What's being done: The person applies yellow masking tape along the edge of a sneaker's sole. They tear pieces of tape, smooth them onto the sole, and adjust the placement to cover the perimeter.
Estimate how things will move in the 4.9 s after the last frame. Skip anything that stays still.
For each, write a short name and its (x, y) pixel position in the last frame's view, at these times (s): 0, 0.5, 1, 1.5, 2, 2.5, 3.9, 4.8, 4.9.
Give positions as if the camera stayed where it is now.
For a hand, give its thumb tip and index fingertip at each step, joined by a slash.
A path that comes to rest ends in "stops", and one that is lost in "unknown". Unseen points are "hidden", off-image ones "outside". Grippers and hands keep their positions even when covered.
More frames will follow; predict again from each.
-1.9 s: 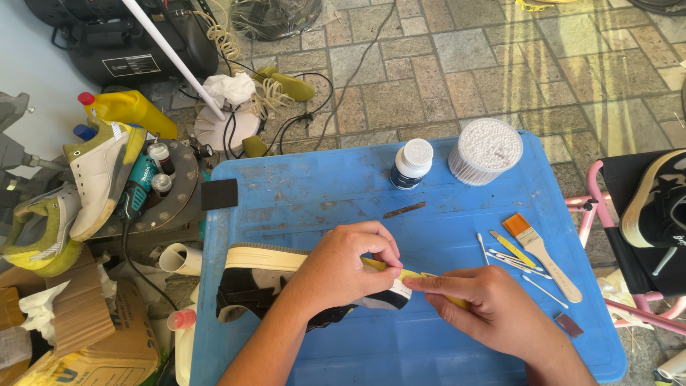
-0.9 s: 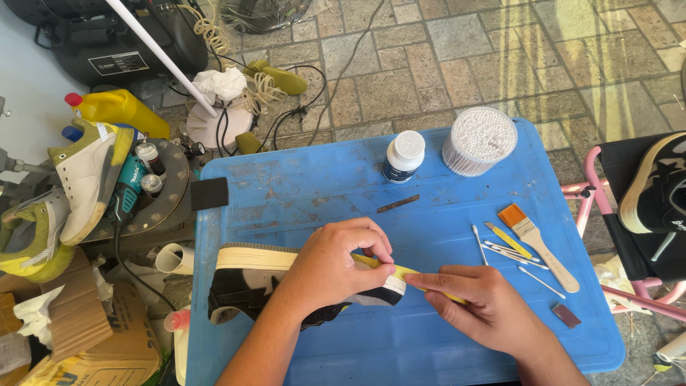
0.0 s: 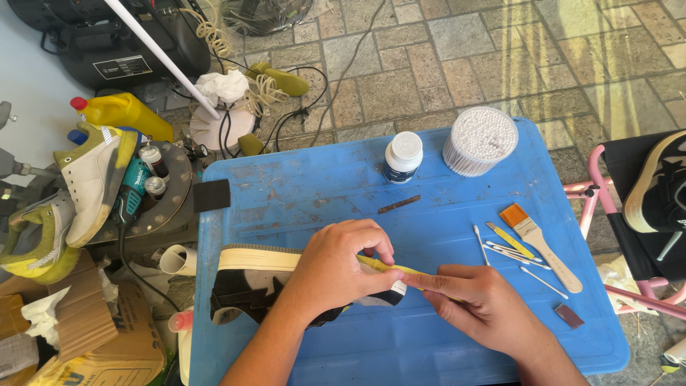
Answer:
left hand: (397, 275)/(381, 265) (400, 274)/(382, 265) (400, 274)/(383, 264) (400, 273)/(382, 265) (395, 260)/(381, 264) (393, 254)/(383, 260) (389, 254)/(382, 260) (382, 269)/(388, 266) (383, 269)/(391, 267)
right hand: (433, 304)/(404, 275) (431, 302)/(406, 276) (432, 304)/(406, 275) (432, 304)/(404, 273) (430, 305)/(405, 273) (431, 305)/(403, 271) (425, 299)/(410, 274) (426, 301)/(417, 285) (427, 300)/(414, 285)

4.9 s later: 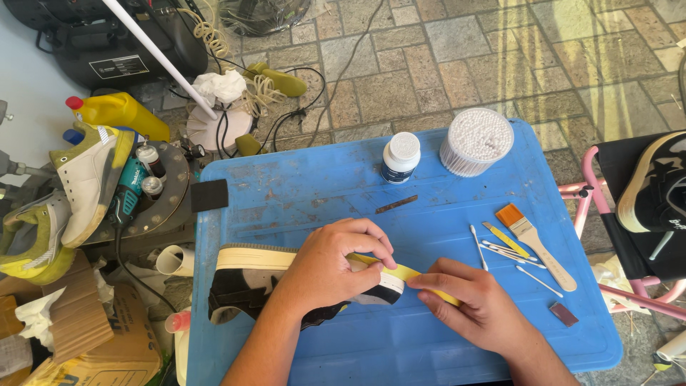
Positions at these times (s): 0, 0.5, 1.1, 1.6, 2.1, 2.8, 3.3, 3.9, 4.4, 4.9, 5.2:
black and grey star sneaker: (285, 280) (285, 280) (285, 280) (286, 279) (286, 279) (286, 282) (280, 285) (302, 282) (306, 287) (303, 277) (303, 277)
yellow masking tape roll: (444, 295) (444, 295) (446, 295) (444, 296) (444, 296) (441, 299) (432, 290) (440, 289) (436, 289) (442, 284) (443, 279)
left hand: (381, 269)/(389, 266) (381, 268)/(390, 266) (381, 268)/(390, 266) (380, 267)/(390, 265) (380, 268)/(390, 264) (376, 261)/(384, 258) (386, 280)/(382, 248) (348, 312)/(327, 225) (351, 310)/(330, 218) (228, 305)/(188, 266) (207, 289)/(226, 285)
right hand: (425, 300)/(412, 284) (426, 298)/(408, 280) (426, 296)/(407, 279) (425, 298)/(405, 278) (426, 300)/(406, 276) (422, 301)/(398, 270) (420, 305)/(422, 271) (429, 307)/(431, 273) (426, 300)/(433, 264) (431, 296)/(433, 257) (428, 296)/(428, 259)

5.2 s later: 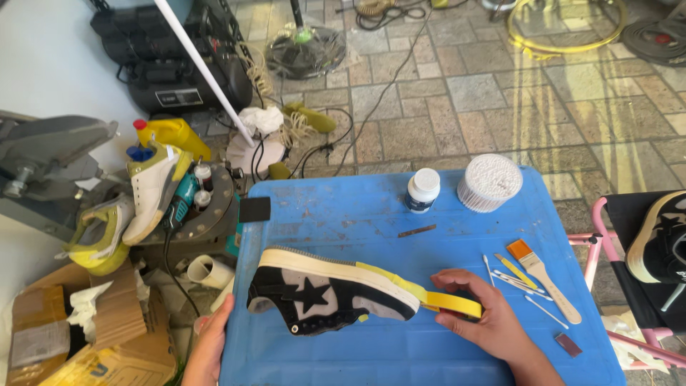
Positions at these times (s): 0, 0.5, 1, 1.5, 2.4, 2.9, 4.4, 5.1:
black and grey star sneaker: (330, 291) (330, 291) (330, 291) (328, 266) (434, 379) (435, 372) outside outside
yellow masking tape roll: (453, 305) (454, 280) (451, 280) (440, 270) (495, 317) (484, 312) (500, 336) (515, 344)
blue lidded plastic storage box: (413, 273) (412, 254) (403, 251) stops
left hand: (228, 299)/(244, 298) (249, 291)/(254, 284) (261, 270)/(220, 243) (372, 288)/(383, 203) outside/(378, 295) (448, 375)/(378, 313) (435, 357)/(434, 348) (448, 359)/(442, 351)
right hand: (439, 321)/(440, 284) (445, 297)/(443, 272) (446, 301)/(443, 270) (439, 284)/(437, 273) (490, 331)/(485, 309) (476, 323)/(484, 304) (489, 345)/(512, 323) (503, 353)/(523, 326)

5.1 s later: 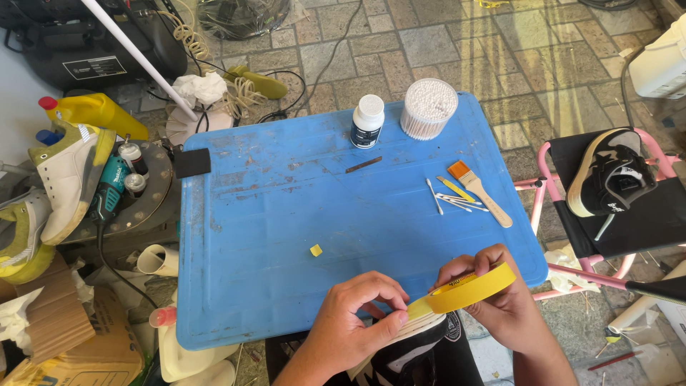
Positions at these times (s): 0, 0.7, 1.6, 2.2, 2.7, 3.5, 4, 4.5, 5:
black and grey star sneaker: (407, 345) (402, 348) (396, 352) (381, 363) (383, 365) (373, 369) (379, 356) (380, 360) (381, 363)
yellow masking tape roll: (471, 289) (461, 290) (452, 291) (434, 300) (424, 306) (425, 312) (424, 303) (426, 292) (431, 298)
left hand: (406, 312)/(401, 306) (400, 317)/(393, 309) (397, 322)/(383, 314) (380, 330)/(357, 300) (364, 338)/(354, 305) (365, 357)/(360, 301) (376, 375)/(382, 286) (364, 318)/(376, 279) (371, 326)/(379, 290)
right hand: (460, 300)/(477, 272) (449, 297)/(468, 270) (442, 299)/(459, 272) (427, 306)/(442, 278) (418, 314)/(432, 290) (410, 313)/(431, 290) (418, 308)/(433, 289) (424, 304)/(437, 284) (428, 308)/(441, 289)

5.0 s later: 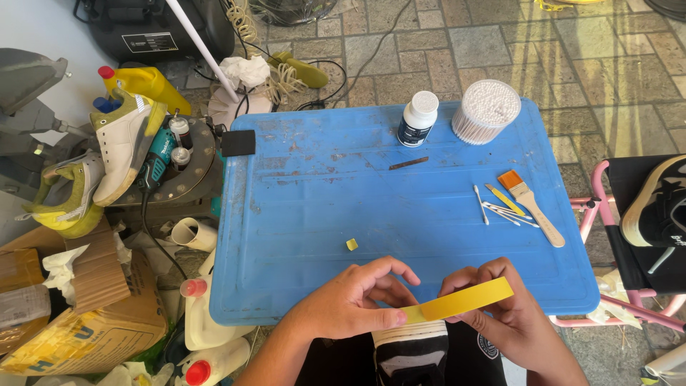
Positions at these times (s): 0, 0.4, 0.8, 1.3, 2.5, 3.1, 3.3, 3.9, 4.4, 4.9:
left hand: (404, 319)/(414, 284) (406, 320)/(411, 287) (408, 326)/(408, 288) (402, 327)/(403, 291) (400, 323)/(397, 288) (402, 322)/(395, 289) (407, 320)/(396, 289) (406, 319)/(393, 291) stops
right hand: (461, 309)/(478, 292) (466, 314)/(481, 293) (465, 314)/(481, 290) (461, 311)/(476, 289) (467, 307)/(455, 279) (471, 302)/(457, 290) (469, 300)/(456, 288) (470, 297)/(459, 285) (474, 299)/(467, 288) (471, 304)/(467, 291)

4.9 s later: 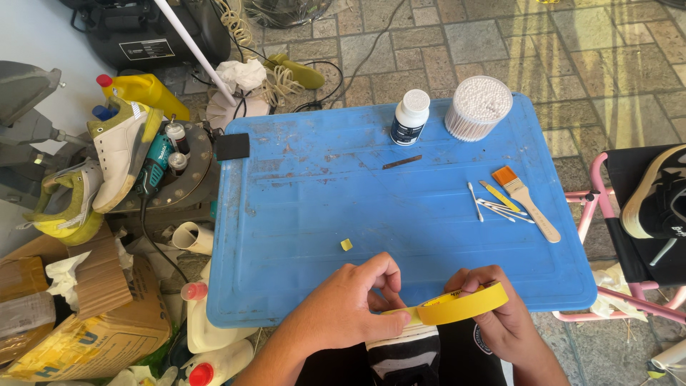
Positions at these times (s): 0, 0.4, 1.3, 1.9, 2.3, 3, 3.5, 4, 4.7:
yellow masking tape roll: (462, 305) (462, 305) (455, 306) (453, 310) (454, 309) (450, 308) (445, 305) stops
right hand: (469, 303)/(466, 290) (466, 295)/(465, 288) (453, 305)/(460, 290) (447, 299)/(468, 294) (447, 296)/(467, 292) (444, 296)/(464, 292) (442, 297)/(460, 294) (443, 294)/(461, 289) (441, 291)/(461, 287)

